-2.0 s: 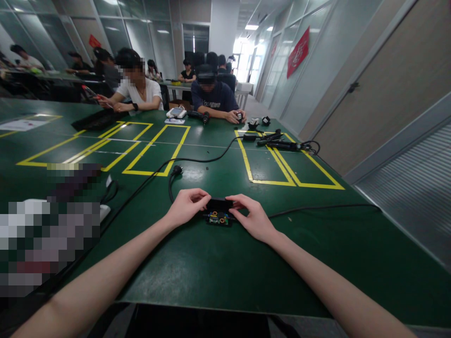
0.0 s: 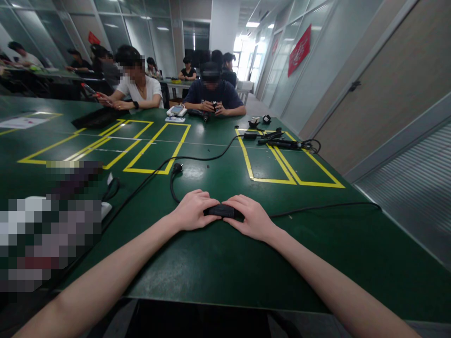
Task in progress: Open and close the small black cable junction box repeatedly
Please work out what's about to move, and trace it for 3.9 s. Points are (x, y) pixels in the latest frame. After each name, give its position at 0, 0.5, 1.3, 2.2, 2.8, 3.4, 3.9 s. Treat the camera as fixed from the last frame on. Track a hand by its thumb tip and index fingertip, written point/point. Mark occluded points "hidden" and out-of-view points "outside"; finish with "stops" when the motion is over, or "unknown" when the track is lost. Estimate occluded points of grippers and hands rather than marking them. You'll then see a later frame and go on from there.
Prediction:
black junction box base: (222, 214) (223, 214) (224, 215) (224, 215) (225, 216) (226, 215) (267, 176)
black junction box lid: (222, 209) (223, 209) (224, 210) (224, 210) (225, 211) (227, 210) (266, 172)
circuit board with black power cord: (222, 212) (223, 212) (224, 212) (224, 212) (225, 213) (226, 213) (267, 174)
left hand: (220, 216)/(218, 210) (222, 216)/(224, 206) (222, 218)/(226, 206) (219, 216)/(226, 204) (221, 218)/(228, 197) (223, 215)/(223, 207) (214, 197)/(221, 192)
right hand: (224, 217)/(221, 211) (223, 217)/(221, 209) (225, 218)/(221, 209) (228, 218)/(223, 208) (229, 212)/(226, 209) (227, 221)/(222, 207) (266, 177)/(267, 171)

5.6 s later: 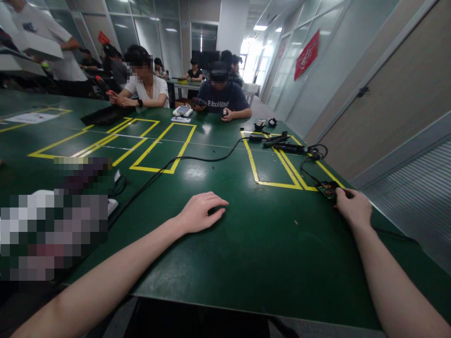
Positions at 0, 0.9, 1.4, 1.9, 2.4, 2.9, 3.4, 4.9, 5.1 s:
black junction box base: (326, 192) (328, 192) (327, 194) (282, 196) (231, 223) (232, 233) (233, 235) (230, 228) (230, 228)
black junction box lid: (329, 186) (331, 188) (331, 189) (286, 189) (234, 211) (230, 209) (233, 206) (229, 199) (229, 199)
circuit board with black power cord: (328, 190) (329, 190) (333, 192) (285, 193) (233, 220) (228, 219) (230, 223) (229, 214) (229, 209)
left hand: (224, 210)/(229, 207) (223, 210)/(229, 208) (224, 210)/(229, 209) (226, 212)/(231, 211) (231, 227)/(224, 216) (230, 245)/(230, 218) (231, 235)/(231, 213) (223, 207)/(225, 206) (222, 202)/(213, 210)
right hand: (336, 189)/(337, 190) (320, 190)/(327, 190) (325, 191)/(330, 192) (279, 195)/(281, 191) (232, 225)/(225, 215) (233, 225)/(226, 218) (232, 230)/(225, 214) (245, 216)/(245, 216) (244, 210)/(242, 210)

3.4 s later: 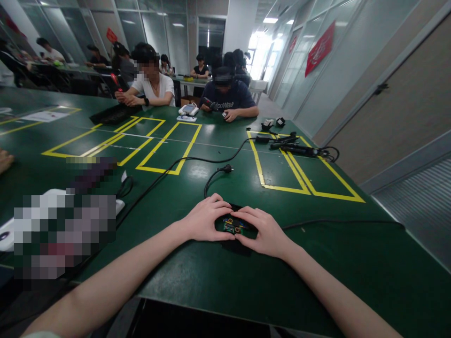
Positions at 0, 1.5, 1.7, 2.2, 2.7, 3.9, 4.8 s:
black junction box base: (237, 240) (234, 232) (234, 232) (234, 232) (234, 232) (235, 232) (232, 226)
black junction box lid: (237, 210) (233, 202) stops
circuit board with black power cord: (234, 226) (233, 217) (234, 213) (234, 226) (232, 230) (234, 229) (231, 223)
left hand: (234, 239)/(235, 216) (227, 210)/(229, 209) (226, 205)/(217, 212) (226, 210)/(208, 223) (226, 214)/(210, 226) (227, 215)/(227, 219) (224, 208)/(221, 213)
right hand: (236, 234)/(229, 217) (250, 220)/(250, 220) (249, 214)/(247, 213) (249, 222)/(247, 226) (246, 228)/(248, 232) (247, 226)/(249, 233) (243, 218)/(249, 228)

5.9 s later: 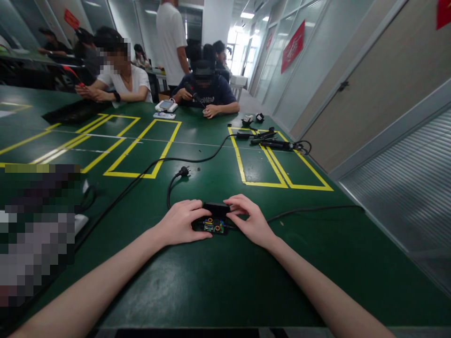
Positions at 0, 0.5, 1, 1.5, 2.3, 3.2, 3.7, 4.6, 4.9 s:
black junction box base: (214, 230) (213, 230) (214, 230) (218, 228) (217, 226) (217, 230) (218, 230) (221, 224) (218, 224)
black junction box lid: (216, 209) (216, 210) (215, 211) (218, 222) (217, 220) (217, 225) (218, 226) (221, 219) (218, 218)
circuit board with black power cord: (214, 226) (214, 226) (214, 226) (218, 225) (217, 223) (217, 227) (218, 228) (221, 221) (218, 221)
left hand: (210, 235)/(209, 217) (210, 233)/(209, 218) (211, 232)/(206, 220) (212, 230)/(211, 220) (215, 229)/(216, 218) (210, 228)/(214, 224) (217, 228)/(216, 223) (207, 220)/(224, 209) (218, 231)/(219, 207)
right hand: (227, 215)/(221, 205) (228, 214)/(220, 206) (226, 216)/(222, 211) (220, 233)/(215, 221) (219, 229)/(218, 217) (223, 229)/(222, 226) (223, 229)/(220, 225) (223, 227)/(222, 213) (222, 224)/(221, 215)

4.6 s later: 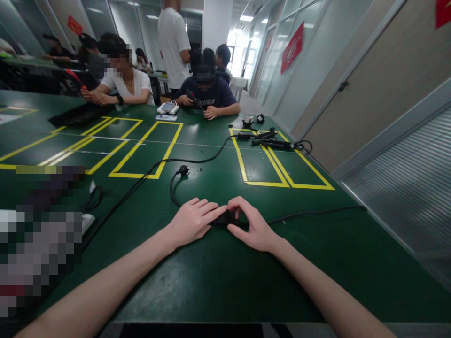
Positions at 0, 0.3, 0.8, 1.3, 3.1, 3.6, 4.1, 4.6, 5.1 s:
black junction box base: (224, 223) (221, 223) (225, 222) (283, 177) (309, 191) (315, 190) (311, 189) stops
black junction box lid: (224, 218) (221, 218) (224, 217) (280, 173) (311, 184) stops
circuit board with black power cord: (224, 220) (221, 220) (225, 219) (282, 175) (311, 190) (319, 188) (316, 188) (314, 189) (322, 188)
left hand: (211, 220)/(227, 209) (221, 231)/(222, 206) (220, 225)/(216, 218) (214, 220)/(224, 215) (218, 225)/(224, 223) (218, 226)/(223, 225) stops
right hand: (226, 226)/(226, 212) (225, 224)/(224, 214) (223, 228)/(223, 218) (287, 174)/(285, 177) (320, 186)/(319, 184) (307, 185)/(315, 184) unknown

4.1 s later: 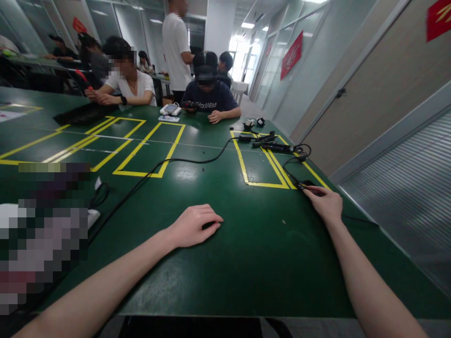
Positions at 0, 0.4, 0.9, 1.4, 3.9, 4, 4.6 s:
black junction box base: (310, 190) (307, 189) (308, 191) (308, 191) hidden (300, 191) (210, 249)
black junction box lid: (309, 184) (308, 183) (310, 186) (311, 185) hidden (301, 185) (216, 222)
circuit board with black power cord: (315, 190) (312, 190) (320, 190) (317, 189) hidden (304, 191) (213, 234)
left hand: (219, 224)/(223, 225) (219, 223)/(223, 225) (219, 223)/(223, 226) (219, 224)/(223, 226) (220, 224)/(222, 227) (219, 224)/(222, 227) (221, 251)/(211, 227)

